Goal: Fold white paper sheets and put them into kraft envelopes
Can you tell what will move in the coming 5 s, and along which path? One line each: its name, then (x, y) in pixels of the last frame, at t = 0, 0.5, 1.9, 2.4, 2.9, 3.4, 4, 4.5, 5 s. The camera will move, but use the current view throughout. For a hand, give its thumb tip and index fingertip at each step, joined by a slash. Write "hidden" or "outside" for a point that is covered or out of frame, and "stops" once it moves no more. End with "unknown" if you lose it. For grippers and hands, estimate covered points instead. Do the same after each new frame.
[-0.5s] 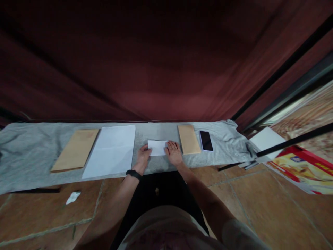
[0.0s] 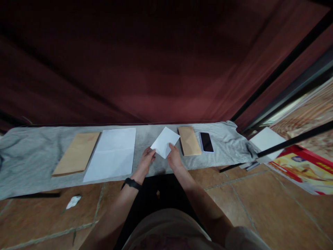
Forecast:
folded white paper: (165, 142) (161, 154) stops
left hand: (156, 148)/(153, 147) (151, 155)/(147, 144) (158, 164)/(154, 154) (161, 158)/(158, 149) (160, 159)/(155, 150) (155, 163)/(151, 153) (158, 173)/(155, 162) (157, 175)/(156, 164) (163, 159)/(161, 150)
right hand: (169, 143)/(165, 142) (174, 154)/(174, 150) (165, 158)/(167, 149) (165, 158)/(168, 149) (163, 158)/(165, 149) (165, 158)/(168, 148) (165, 158)/(168, 148) (158, 166)/(158, 156) (166, 164)/(168, 154)

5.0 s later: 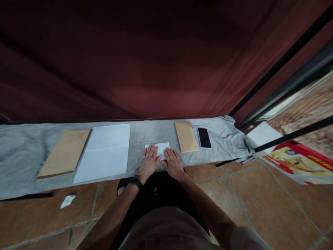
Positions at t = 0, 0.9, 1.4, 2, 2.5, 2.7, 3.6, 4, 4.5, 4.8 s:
left hand: (160, 157)/(157, 148) (152, 161)/(156, 154) (149, 147)/(148, 147) (153, 153)/(149, 155) (151, 154)/(148, 153) (153, 152)/(152, 149) (158, 155)/(154, 146) (155, 160)/(150, 150) (163, 168)/(160, 157) (164, 169)/(162, 158)
right hand: (163, 162)/(164, 151) (163, 162)/(162, 153) (170, 146)/(168, 148) (171, 144)/(169, 142) (161, 154)/(161, 146) (161, 154)/(161, 145) (164, 154)/(168, 145) (164, 154)/(168, 145) (164, 154)/(168, 145) (165, 156)/(165, 147)

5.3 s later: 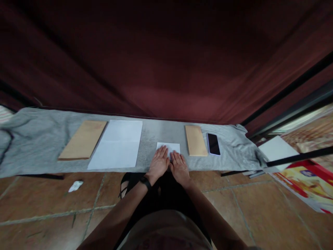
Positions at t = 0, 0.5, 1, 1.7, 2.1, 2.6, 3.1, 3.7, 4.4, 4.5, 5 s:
left hand: (167, 158)/(168, 150) (167, 155)/(166, 146) (163, 148)/(163, 141) (160, 153)/(162, 152) (157, 161)/(163, 157) (160, 161)/(165, 156) (167, 158)/(163, 148) (164, 156)/(162, 147) (162, 159)/(159, 149) (161, 159)/(159, 149) (166, 162)/(165, 152)
right hand: (171, 164)/(171, 154) (171, 155)/(172, 149) (174, 149)/(173, 143) (180, 152)/(174, 151) (176, 157)/(171, 153) (168, 156)/(168, 148) (170, 157)/(170, 148) (165, 154)/(167, 146) (168, 156)/(171, 146) stops

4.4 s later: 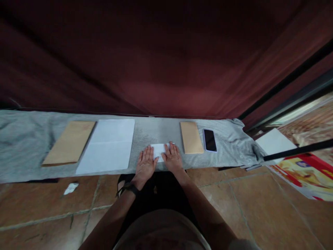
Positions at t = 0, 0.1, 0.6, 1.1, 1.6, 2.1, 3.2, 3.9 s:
left hand: (156, 159)/(152, 148) (155, 159)/(151, 149) (159, 161)/(158, 152) (148, 160)/(149, 149) (88, 152)/(82, 142) (160, 164)/(161, 152) (161, 164)/(161, 153) (163, 158)/(165, 149)
right hand: (162, 155)/(165, 145) (161, 156)/(165, 146) (162, 157)/(165, 146) (161, 159)/(160, 150) (160, 158)/(160, 149) (163, 157)/(163, 148) (165, 155)/(166, 145) (167, 154)/(168, 145)

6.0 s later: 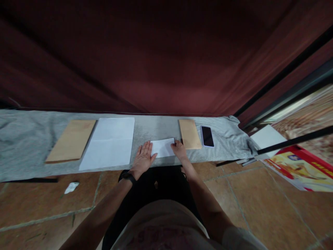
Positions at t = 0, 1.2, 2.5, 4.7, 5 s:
kraft envelope: (72, 140) (72, 140) (72, 140) (144, 143) (150, 147)
left hand: (155, 154)/(152, 144) (154, 148)/(153, 148) (153, 151)/(152, 148) (149, 154)/(144, 151) (158, 163)/(155, 164)
right hand: (173, 145)/(172, 144) (174, 141)/(172, 143) (164, 151)/(165, 142) (165, 148)/(162, 150) (169, 153)/(167, 153)

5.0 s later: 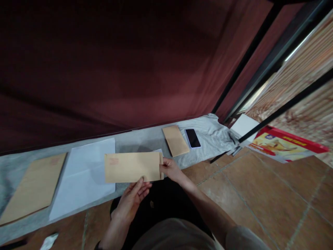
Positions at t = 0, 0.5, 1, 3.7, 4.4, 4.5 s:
folded white paper: (158, 151) (158, 151) (158, 151) (158, 151) (152, 161) (152, 161)
kraft envelope: (134, 167) (148, 185) (149, 186) (131, 181) (111, 167) (111, 167)
left hand: (146, 182)/(144, 184) (154, 201)/(149, 174) (152, 199)/(150, 174) (120, 187)/(132, 166) (103, 184)/(107, 158) (102, 184)/(108, 158)
right hand: (155, 168)/(154, 169) (164, 181)/(163, 182) (167, 177)/(165, 178) (147, 179)/(139, 177) (160, 162)/(164, 156) (160, 162)/(164, 156)

